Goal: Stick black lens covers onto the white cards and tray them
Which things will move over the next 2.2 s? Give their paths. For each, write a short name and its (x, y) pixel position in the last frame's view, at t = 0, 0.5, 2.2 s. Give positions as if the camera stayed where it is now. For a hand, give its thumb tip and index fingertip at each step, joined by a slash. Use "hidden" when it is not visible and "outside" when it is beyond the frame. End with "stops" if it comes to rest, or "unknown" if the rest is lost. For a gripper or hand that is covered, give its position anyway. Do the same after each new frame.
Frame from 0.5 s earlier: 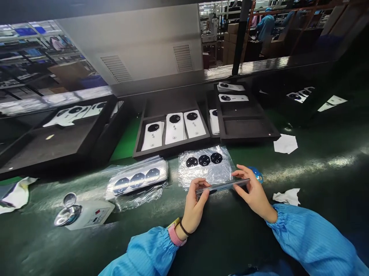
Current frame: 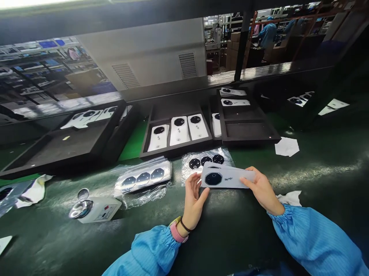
white phone-back card: (228, 177) (198, 184) hidden
black octagonal lens cover: (213, 179) (188, 173) hidden
left hand: (209, 186)/(197, 174) (202, 178)/(203, 159) unknown
right hand: (238, 175)/(243, 174) (211, 191)/(202, 185) (210, 202)/(206, 192)

